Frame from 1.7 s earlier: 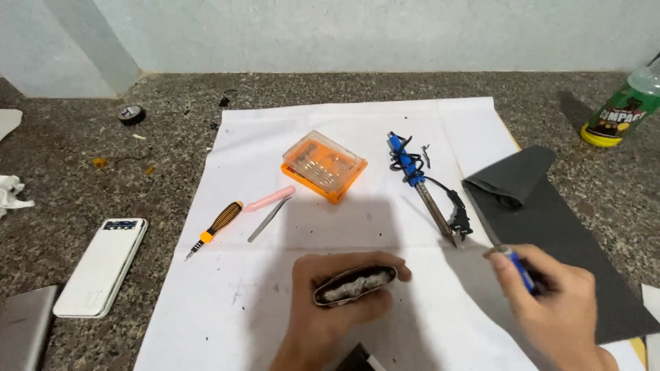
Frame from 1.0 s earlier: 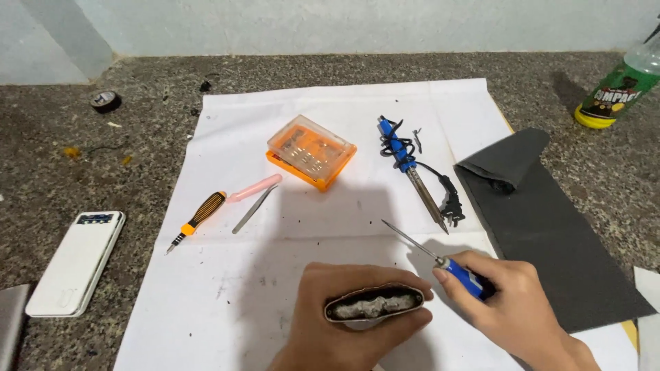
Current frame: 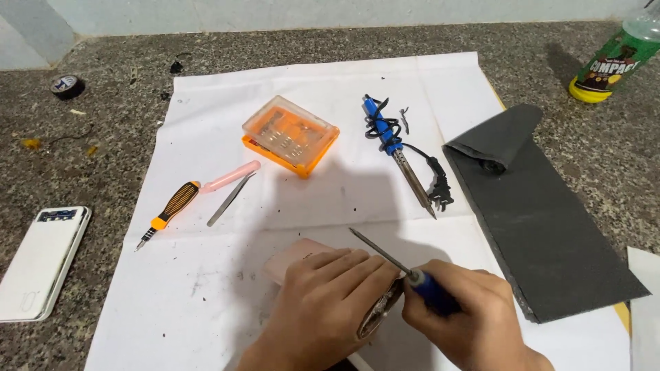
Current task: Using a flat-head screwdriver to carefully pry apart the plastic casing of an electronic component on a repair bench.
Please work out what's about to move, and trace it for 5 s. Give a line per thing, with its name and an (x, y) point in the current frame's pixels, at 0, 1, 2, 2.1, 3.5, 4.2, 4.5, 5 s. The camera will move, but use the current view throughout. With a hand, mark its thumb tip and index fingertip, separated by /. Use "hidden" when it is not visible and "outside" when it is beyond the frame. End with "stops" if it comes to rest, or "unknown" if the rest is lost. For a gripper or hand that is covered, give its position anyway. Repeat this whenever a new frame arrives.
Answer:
blue-handled screwdriver: (419, 279) (432, 302) (437, 299) (432, 307) (463, 366) (476, 320) (447, 243) (451, 220)
rose-gold open-ended power bank: (338, 285) (344, 292) (341, 292) (342, 294) (367, 339) (365, 311) (326, 267) (356, 275)
left hand: (391, 283)/(393, 274) (393, 301)/(403, 282) (391, 303)/(394, 279) (394, 305)/(395, 284) (411, 362)/(402, 331) (422, 321)/(405, 301) (375, 256)/(366, 241) (387, 270)/(386, 242)
right hand: (414, 286)/(420, 290) (419, 301)/(423, 296) (415, 297)/(418, 288) (412, 300)/(413, 296) (415, 326)/(412, 332) (416, 312)/(418, 297) (441, 263)/(440, 209) (463, 249)/(470, 227)

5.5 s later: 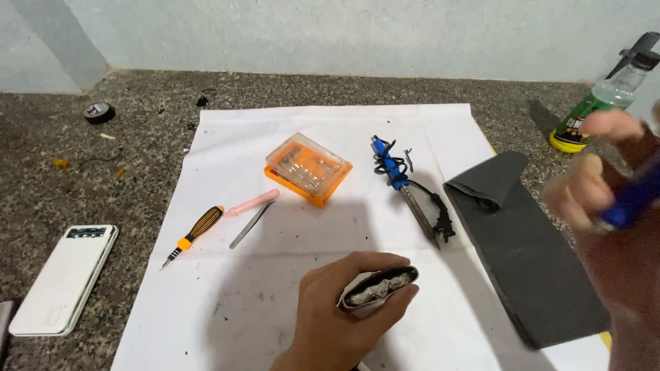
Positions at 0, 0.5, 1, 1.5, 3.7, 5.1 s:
blue-handled screwdriver: (622, 211) (544, 171) (560, 177) (594, 203) (492, 236) hidden
rose-gold open-ended power bank: (375, 288) (380, 295) (378, 296) (376, 291) (389, 293) (386, 287)
left hand: (412, 291)/(402, 268) (416, 294)/(412, 270) (415, 294)/(412, 272) (414, 290)/(409, 269) (425, 290)/(425, 269) (416, 288)/(425, 262)
right hand: outside/(605, 136) (579, 116)/(563, 166) (533, 151)/(512, 185) (498, 172)/(472, 197) (461, 359)/(464, 359) unknown

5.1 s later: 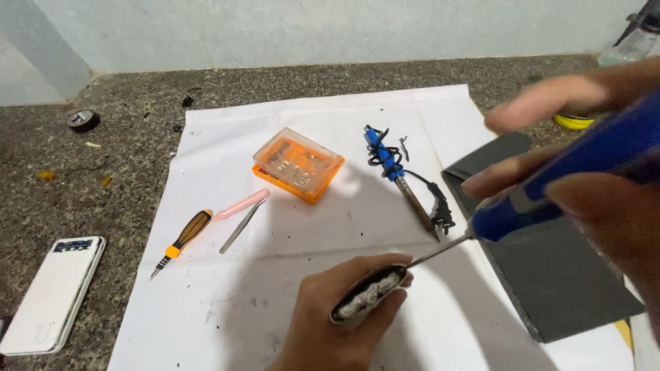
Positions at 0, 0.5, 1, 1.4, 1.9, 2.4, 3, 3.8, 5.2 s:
blue-handled screwdriver: hidden hidden hidden (388, 223) (405, 248) (408, 254) (406, 246) (400, 244) (397, 267)
rose-gold open-ended power bank: (367, 294) (353, 294) (311, 287) (266, 262) (274, 263) (279, 264) (279, 264) (275, 264) (271, 266)
left hand: (400, 293)/(408, 264) (380, 276)/(379, 251) (332, 272)/(336, 247) (296, 264)/(301, 228) (311, 270)/(324, 240) (319, 273)/(329, 244) (316, 274)/(327, 236) (312, 265)/(324, 246) (313, 267)/(325, 248)

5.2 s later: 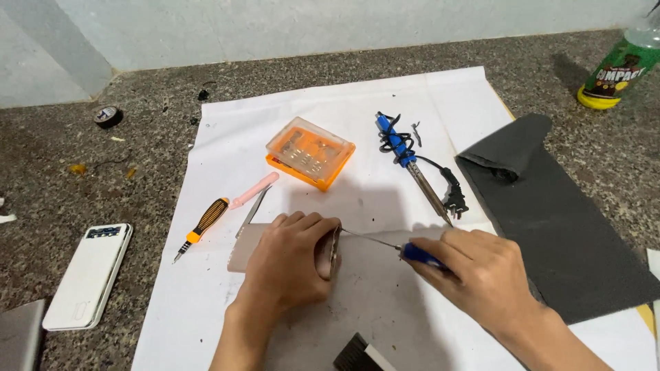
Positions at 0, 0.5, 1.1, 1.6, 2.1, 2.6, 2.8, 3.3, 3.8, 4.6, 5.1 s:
blue-handled screwdriver: (410, 251) (415, 242) (422, 234) (417, 242) (418, 244) (416, 249) (420, 236) (425, 231) (422, 235) (423, 249) (418, 247)
left hand: (328, 251)/(340, 233) (329, 252)/(342, 236) (328, 262)/(344, 239) (323, 266)/(339, 240) (324, 264)/(340, 238) (321, 268)/(339, 234) (323, 268)/(338, 237) (330, 270)/(342, 238) (331, 269)/(342, 234) (330, 269)/(343, 236) (344, 267)/(340, 240)
right hand: (406, 260)/(415, 235) (411, 249)/(424, 236) (424, 240)/(424, 221) (422, 249)/(431, 237) (424, 252)/(431, 238) (421, 257)/(429, 244) (421, 247)/(423, 226) (429, 242)/(429, 222) (429, 246)/(428, 224) (417, 262)/(424, 245) (417, 254)/(418, 237)

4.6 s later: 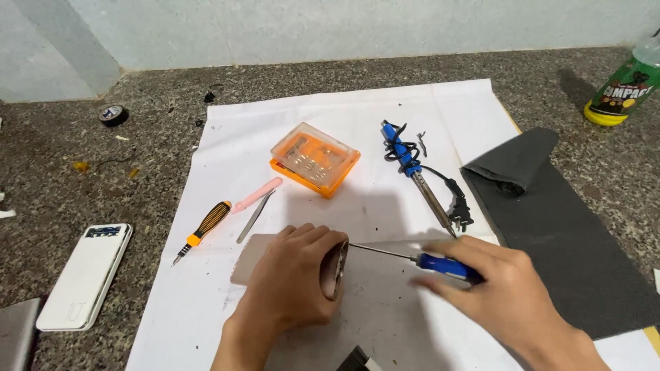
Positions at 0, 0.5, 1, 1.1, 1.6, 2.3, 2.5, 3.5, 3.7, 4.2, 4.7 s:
blue-handled screwdriver: (427, 262) (422, 259) (421, 256) (419, 259) (421, 256) (421, 257) (423, 247) (428, 248) (463, 229) (440, 239) (430, 244)
rose-gold open-ended power bank: (293, 264) (290, 263) (289, 264) (286, 264) (288, 264) (289, 264) (290, 264) (298, 261) (339, 283) (351, 297) (355, 284)
left hand: (332, 278)/(346, 245) (346, 277)/(343, 248) (333, 274)/(342, 253) (332, 274)/(342, 253) (333, 272)/(340, 247) (331, 270)/(341, 248) (333, 270)/(342, 249) (336, 268)/(343, 237) (367, 277)/(366, 248) (387, 296)/(402, 251) (391, 283)/(398, 236)
right hand: (421, 274)/(428, 258) (421, 267)/(422, 249) (420, 267)/(421, 254) (415, 275)/(420, 257) (419, 266)/(423, 244) (424, 264)/(432, 253) (425, 256)/(427, 240) (430, 260)/(429, 245) (463, 238)/(459, 239) (439, 254)/(440, 240) (432, 260)/(433, 242)

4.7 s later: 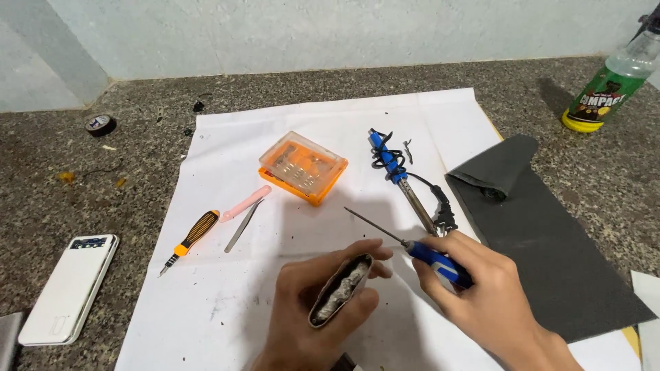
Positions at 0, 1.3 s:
blue-handled screwdriver: (416, 249) (406, 259)
rose-gold open-ended power bank: (340, 292) (352, 301)
left hand: (375, 290)/(382, 243) (386, 304)/(403, 278)
right hand: (419, 265)/(419, 248) (408, 276)/(407, 259)

